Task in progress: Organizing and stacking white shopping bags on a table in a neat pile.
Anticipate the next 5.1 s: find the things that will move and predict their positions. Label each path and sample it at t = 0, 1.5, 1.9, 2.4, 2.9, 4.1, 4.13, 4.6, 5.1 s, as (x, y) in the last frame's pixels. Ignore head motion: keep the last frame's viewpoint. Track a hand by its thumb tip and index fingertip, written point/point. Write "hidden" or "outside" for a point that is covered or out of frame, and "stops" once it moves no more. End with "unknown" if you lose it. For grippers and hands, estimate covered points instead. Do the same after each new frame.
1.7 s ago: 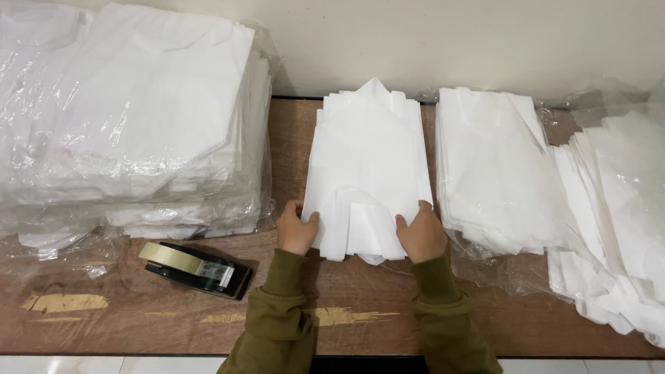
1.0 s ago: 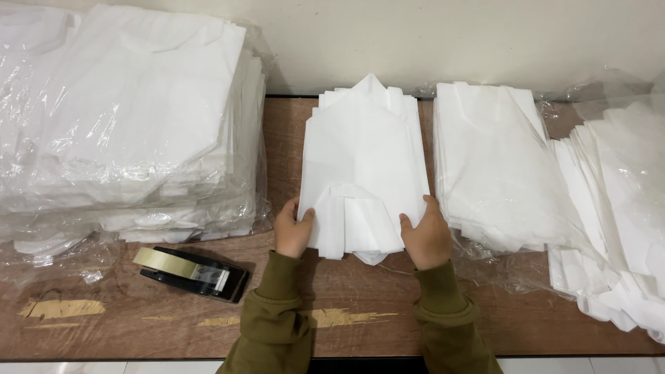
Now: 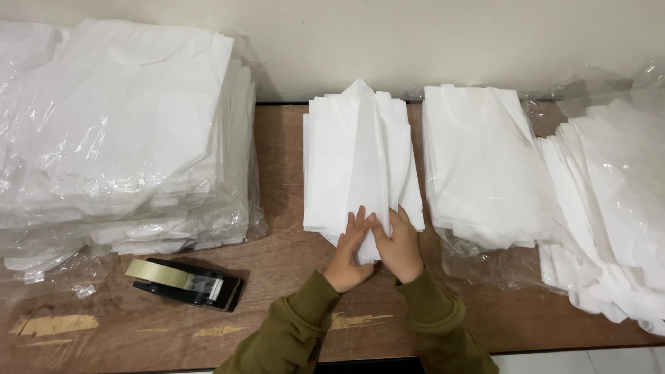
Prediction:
white shopping bag: (370, 175) outside (585, 356) (589, 346) (564, 311) (501, 186) (500, 184) (489, 174) (488, 171)
left hand: (369, 266)/(374, 215) (469, 220)/(539, 222) (485, 226)/(570, 229) (485, 231)/(571, 228) (495, 242)/(583, 231) (505, 268)/(564, 243) (506, 267)/(564, 243) (509, 263)/(565, 240) (506, 264)/(558, 240)
right hand: (373, 215)/(374, 210) outside outside outside outside/(580, 353) (515, 224)/(521, 202) (515, 226)/(521, 203) (520, 195)/(519, 176) (575, 211)/(562, 193)

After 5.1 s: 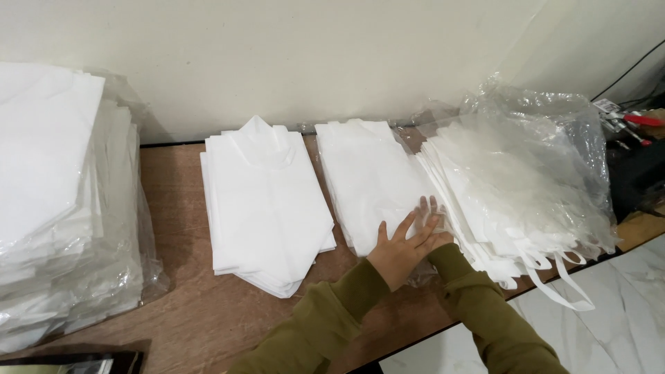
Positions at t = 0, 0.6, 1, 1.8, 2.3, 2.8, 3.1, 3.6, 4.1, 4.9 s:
white shopping bag: (267, 210) (267, 210) (267, 210) (267, 210) (268, 211) (265, 217) (264, 219) (267, 222) (269, 222) (259, 223)
left hand: (405, 265)/(436, 235) (417, 264)/(438, 239) (410, 277)/(439, 253) (304, 243)/(311, 222) (242, 254)/(208, 245) (226, 258)/(192, 252) (229, 264)/(199, 254) (243, 256)/(216, 231) (274, 258)/(250, 240) (237, 266)/(207, 239)
right hand: (445, 211)/(434, 198) (385, 217)/(385, 203) (359, 212)/(369, 194) (371, 325)/(357, 313) (289, 245)/(313, 224) (285, 252)/(317, 220) (288, 250)/(324, 215) (304, 238)/(318, 209) (294, 236)/(287, 223) (291, 236)/(288, 223)

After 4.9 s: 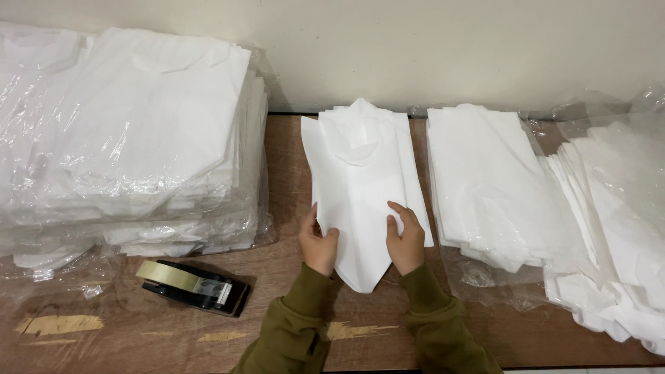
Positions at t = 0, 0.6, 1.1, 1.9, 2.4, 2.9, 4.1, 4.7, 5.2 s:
white shopping bag: (359, 197) (371, 196) (426, 199) outside (606, 358) (578, 313) (496, 191) (503, 208) (495, 190)
left hand: (336, 234)/(315, 203) (382, 264)/(386, 234) (387, 253)/(392, 254) (486, 270)/(540, 265) (492, 267)/(547, 237) (488, 277)/(546, 242) (498, 290)/(548, 252) (484, 281)/(543, 250) (492, 276)/(542, 257)
right hand: (391, 217)/(389, 204) (391, 224)/(387, 206) (454, 261)/(452, 239) outside outside outside (505, 221)/(511, 200) (554, 251)/(562, 232) (529, 232)/(548, 214)

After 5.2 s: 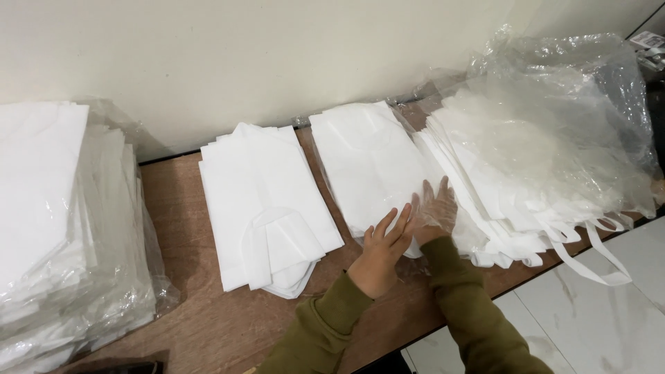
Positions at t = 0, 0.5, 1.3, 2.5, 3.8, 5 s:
white shopping bag: (267, 206) (267, 206) (267, 206) (265, 205) (255, 212) (335, 244)
left hand: (387, 256)/(416, 225) (401, 248)/(419, 222) (395, 250)/(419, 223) (235, 261)/(213, 264) (244, 286)/(226, 239) (344, 258)/(352, 243)
right hand: (416, 203)/(425, 182) (366, 192)/(378, 182) (362, 224)/(356, 200) (309, 246)/(308, 230) (271, 245)/(279, 233) (444, 311)/(421, 287)

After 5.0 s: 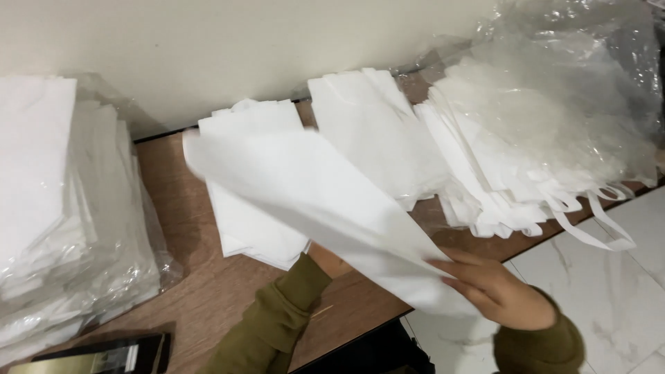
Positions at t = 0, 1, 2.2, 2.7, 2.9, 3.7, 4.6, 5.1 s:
white shopping bag: (338, 218) (504, 285) (394, 158) (384, 158) (383, 160) (379, 157) (368, 147) (370, 145)
left hand: (347, 233)/(355, 217) (367, 211)/(430, 174) (388, 228)/(425, 171) (377, 227)/(421, 178) (377, 228)/(419, 181) (375, 234)/(413, 185) (382, 239)/(415, 193) (378, 238)/(407, 201)
right hand: (448, 281)/(425, 258) (565, 340)/(545, 320) (405, 185)/(400, 179) (435, 184)/(427, 168) (435, 188)/(437, 182) (406, 236)/(385, 209) (380, 175)/(380, 173) (376, 207)/(370, 179)

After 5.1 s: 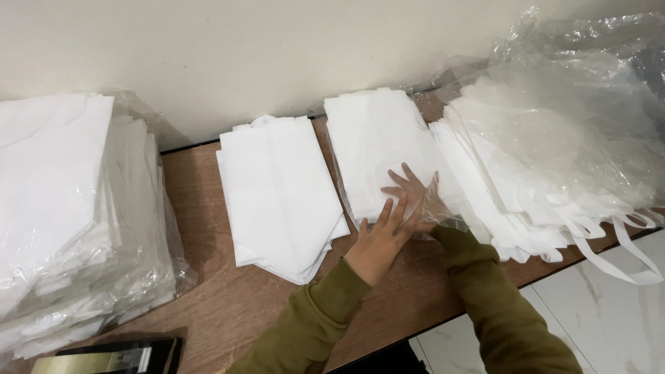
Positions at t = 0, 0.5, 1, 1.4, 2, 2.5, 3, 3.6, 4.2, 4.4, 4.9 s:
white shopping bag: (282, 197) (282, 197) (275, 201) (268, 205) (270, 204) (277, 206) (281, 204) (271, 206) (314, 204) (401, 247) (552, 326)
left hand: (385, 255)/(415, 219) (380, 255)/(403, 237) (257, 228)/(223, 227) (249, 248)/(214, 238) (275, 257)/(261, 219) (294, 265)/(289, 228) (294, 256)/(289, 234) (299, 256)/(284, 231) (310, 258)/(322, 251) (353, 262)/(371, 257) (390, 234)/(394, 225)
right hand: (387, 224)/(382, 195) (394, 273)/(395, 235) (303, 224)/(307, 216) (293, 229)/(327, 204) (285, 225)/(302, 198) (294, 232)/(297, 220) (287, 230)/(309, 220) (292, 228)/(284, 216) (367, 263)/(361, 240) (472, 318)/(466, 297) outside

